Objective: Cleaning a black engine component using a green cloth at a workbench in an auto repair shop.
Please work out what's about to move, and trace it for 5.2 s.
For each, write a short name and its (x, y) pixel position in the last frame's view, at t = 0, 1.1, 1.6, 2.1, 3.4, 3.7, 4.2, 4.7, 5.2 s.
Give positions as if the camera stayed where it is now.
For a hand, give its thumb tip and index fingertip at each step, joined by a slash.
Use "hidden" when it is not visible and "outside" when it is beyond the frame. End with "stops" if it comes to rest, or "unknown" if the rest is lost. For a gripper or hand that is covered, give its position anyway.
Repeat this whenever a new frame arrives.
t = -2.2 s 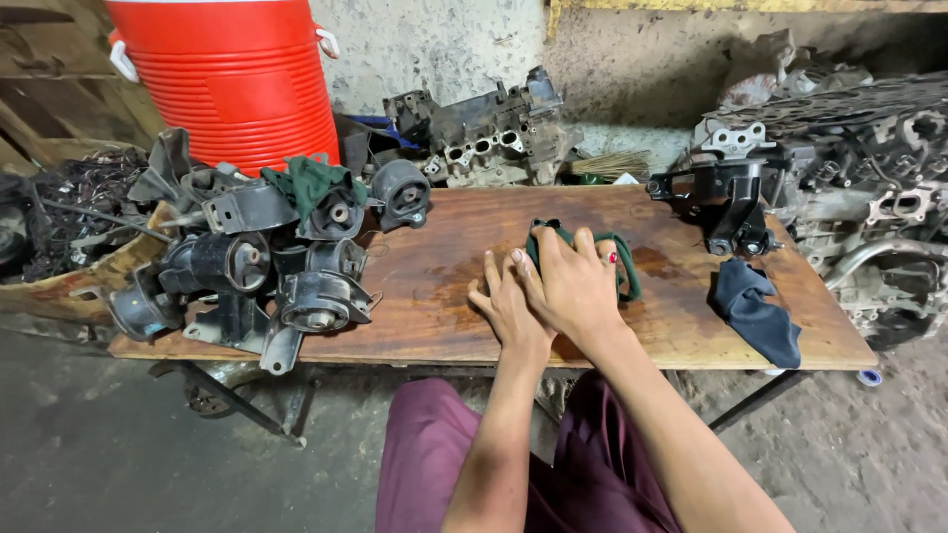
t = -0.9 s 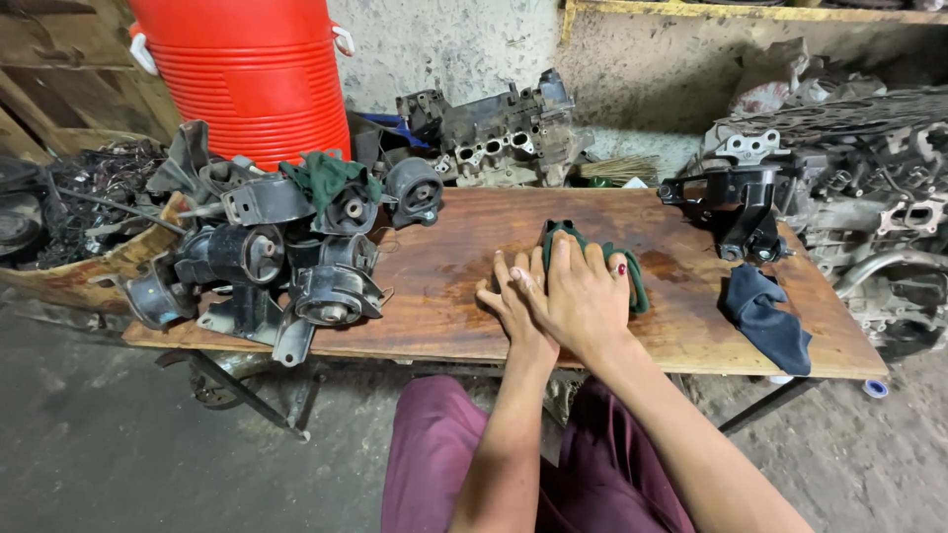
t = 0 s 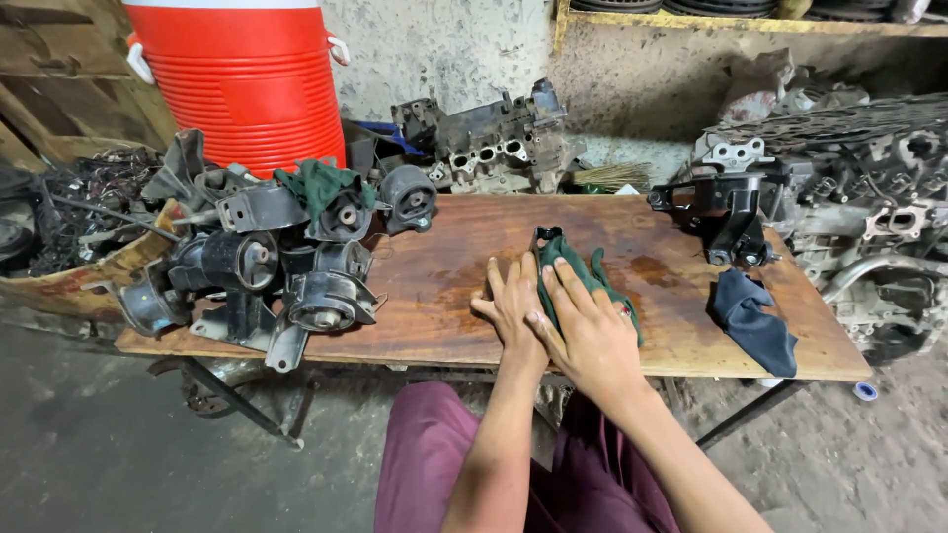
dark green cloth: (578, 281) (569, 283) (571, 286) (570, 283) (566, 281) (566, 282) (571, 292) (562, 286) (606, 321)
left hand: (532, 282)/(537, 263) (528, 272)/(535, 260) (526, 277)/(533, 257) (521, 280)/(529, 267) (521, 279)/(530, 251) (541, 281)/(526, 257) (554, 266)/(538, 264) (526, 280)/(531, 251) (586, 290)/(529, 258)
right hand: (534, 314)/(548, 271) (524, 266)/(543, 247) (526, 279)/(544, 249) (528, 262)/(545, 251) (529, 288)/(539, 244) (521, 275)/(540, 237) (516, 326)/(556, 264) (518, 282)/(545, 244) (623, 297)/(607, 276)

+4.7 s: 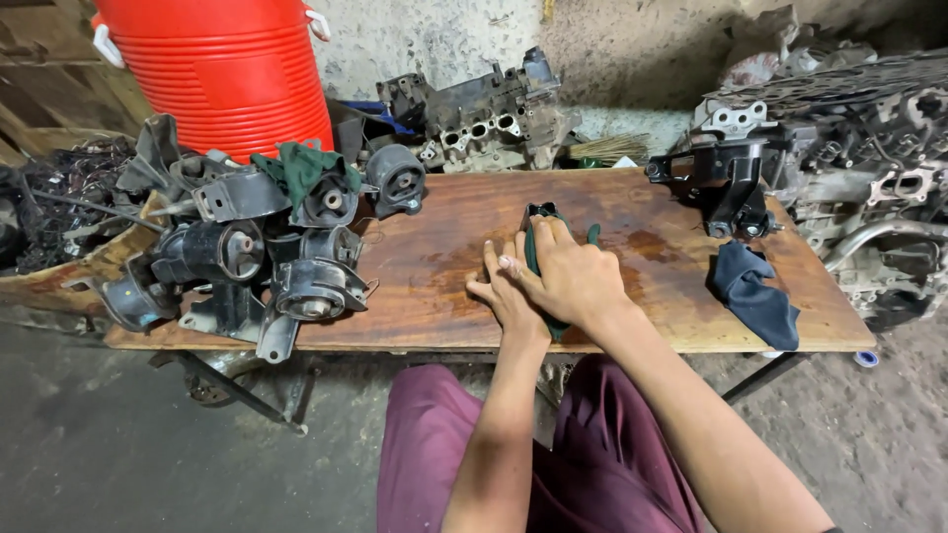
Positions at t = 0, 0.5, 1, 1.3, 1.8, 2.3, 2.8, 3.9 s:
black engine mount: (545, 240) (547, 242) (547, 244) (548, 251) stops
dark green cloth: (557, 266) (603, 302) (624, 297) (618, 290) (586, 264) (574, 266) (573, 260) (560, 279)
left hand: (520, 261)/(525, 231) (581, 270)/(522, 238) (569, 272)/(539, 216) (572, 296)/(549, 219) (546, 304)/(547, 228) (543, 279)/(549, 227) (542, 272)/(544, 223) (537, 283)/(542, 220)
right hand: (511, 264)/(538, 223) (619, 277)/(602, 255) (650, 263)/(635, 248) (651, 252)/(633, 238) (532, 318)/(548, 276) (511, 298)/(543, 265) (511, 295)/(550, 271) (521, 289)/(553, 250)

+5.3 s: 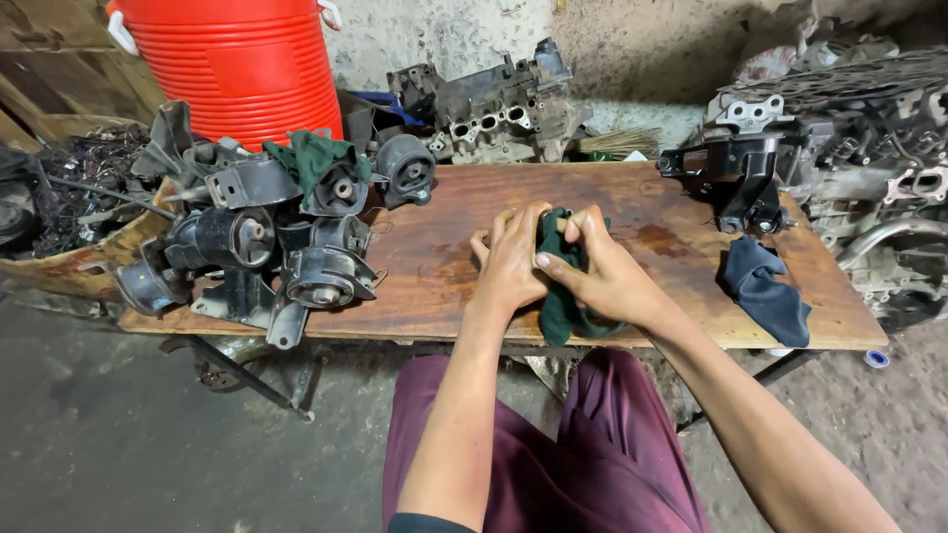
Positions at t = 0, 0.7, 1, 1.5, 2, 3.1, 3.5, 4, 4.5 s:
dark green cloth: (563, 284) (568, 296) (562, 279) (566, 283) (583, 273) (614, 264) (595, 238) (594, 235) (593, 230)
left hand: (541, 274)/(552, 209) (539, 263)/(555, 207) (545, 266)/(550, 208) (546, 271)/(548, 205) (568, 270)/(550, 208) (569, 210)/(541, 209) (586, 176)/(566, 175) (563, 138)/(591, 189) (563, 142)/(596, 192)
right hand: (549, 259)/(570, 234) (535, 219)/(557, 219) (530, 258)/(548, 219) (522, 268)/(544, 224) (575, 258)/(558, 233) (648, 230)/(654, 214) (592, 224)/(595, 198) (588, 227)/(593, 210) (560, 259)/(549, 243)

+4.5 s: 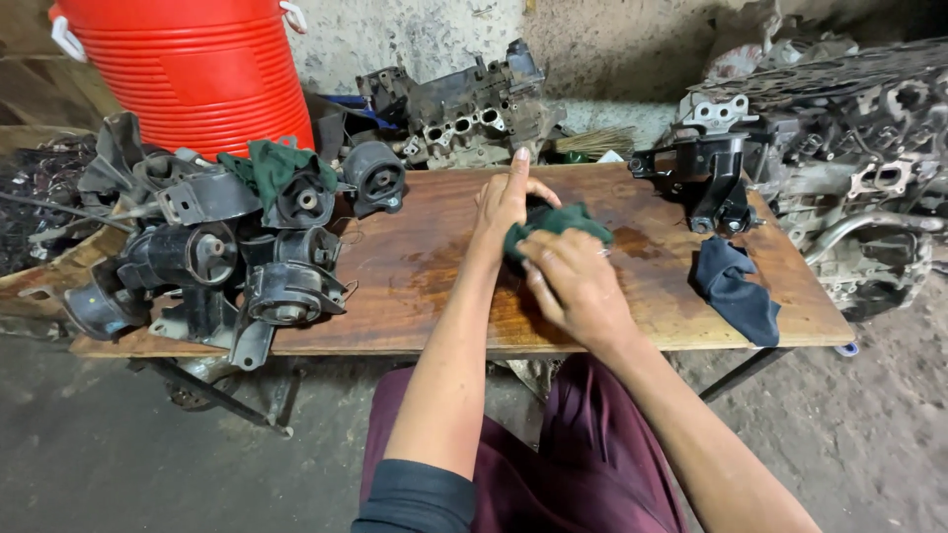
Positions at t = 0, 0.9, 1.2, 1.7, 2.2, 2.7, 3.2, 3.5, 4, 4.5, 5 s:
dark green cloth: (558, 237) (561, 265) (541, 260) (546, 273) (547, 275) (557, 277) (545, 269) (551, 300) (546, 252) (545, 270) (537, 279)
left hand: (526, 148)/(563, 197) (523, 153)/(549, 193) (518, 150)/(558, 203) (522, 152)/(557, 202) (531, 156)/(561, 203) (543, 159)/(569, 207) (523, 157)/(557, 212) stops
right hand: (527, 267)/(515, 251) (549, 208)/(548, 190) (534, 238)/(527, 218) (554, 233)/(548, 216) (549, 227)/(543, 209) (551, 218)/(564, 198) (546, 240)/(555, 224) (546, 303)/(554, 274) (543, 227)/(539, 209) (526, 230)/(528, 213) (522, 217)/(524, 201)

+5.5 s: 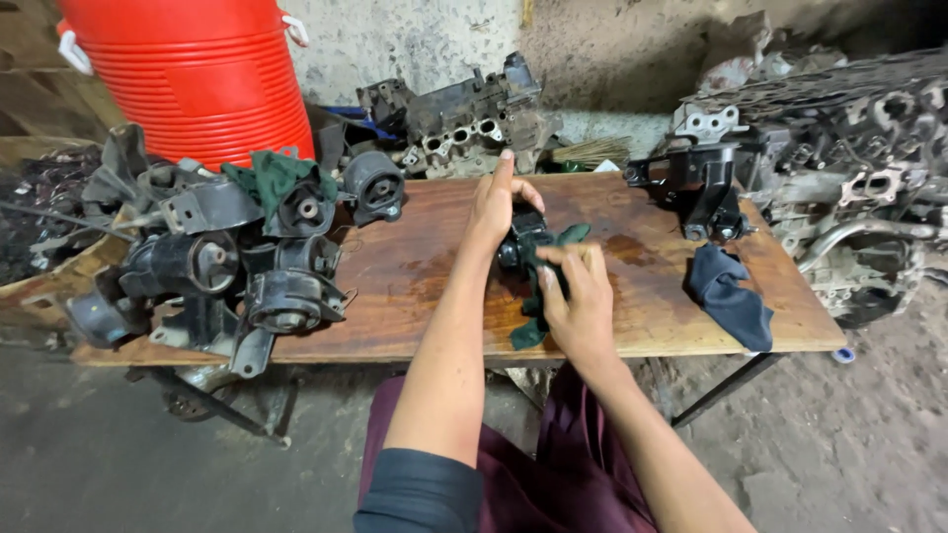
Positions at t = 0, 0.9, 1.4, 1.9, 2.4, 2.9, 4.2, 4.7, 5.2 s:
black engine mount: (523, 246) (523, 250) (512, 249) (507, 256) (509, 259) (501, 259) (504, 262) stops
dark green cloth: (544, 281) (541, 289) (529, 284) (528, 282) (568, 272) (523, 238) (516, 248) (504, 250) (518, 253)
left hand: (512, 151)/(549, 205) (494, 159)/(543, 207) (505, 147)/(540, 197) (501, 174)/(528, 211) (485, 181)/(527, 213) (484, 177)/(517, 189) (476, 187)/(497, 197) (479, 204)/(501, 215) (481, 190)/(498, 201)
right hand: (548, 268)/(540, 252) (524, 268)/(546, 242) (521, 250)/(533, 224) (522, 250)/(524, 226) (593, 228)/(614, 214) (479, 253)/(492, 211) (475, 295)/(499, 237) (472, 224)/(487, 209) (508, 247)/(500, 214)

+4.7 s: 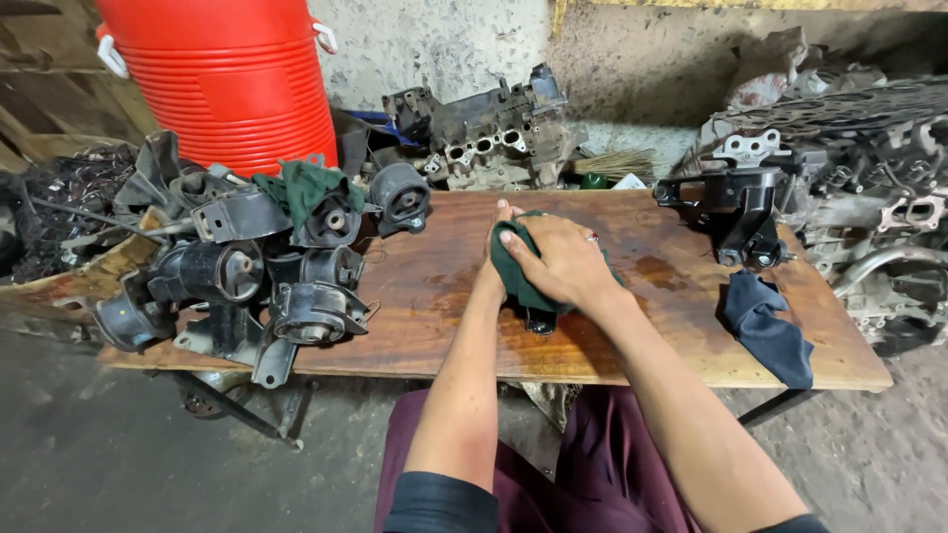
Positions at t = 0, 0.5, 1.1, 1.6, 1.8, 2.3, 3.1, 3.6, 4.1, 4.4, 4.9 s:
black engine mount: (533, 284) (529, 279) (530, 277) (538, 278) (536, 271) (533, 273) (538, 277) (541, 282) (537, 269) (537, 265) (534, 260)
dark green cloth: (530, 266) (546, 272) (573, 282) (628, 292) (570, 277) (560, 273) (611, 301) (609, 291) (606, 304) (609, 331) (589, 323)
left hand: (504, 216)/(524, 228) (505, 202)/(522, 213) (497, 203)/(520, 217) (506, 204)/(550, 231) (505, 203)/(547, 227) (505, 205)/(540, 224) (513, 205)/(545, 230) (574, 264)/(540, 214) (573, 236)/(543, 214) (553, 217)/(528, 218) (544, 213)/(522, 218)
right hand: (500, 240)/(513, 224) (536, 266)/(529, 232) (603, 284)/(590, 263) (655, 257)/(671, 263) (547, 284)/(549, 269) (515, 299)/(511, 279) (654, 254)/(649, 247) (655, 275)/(668, 275) (657, 264)/(651, 259) (603, 296)/(627, 266) (548, 313)/(585, 274)

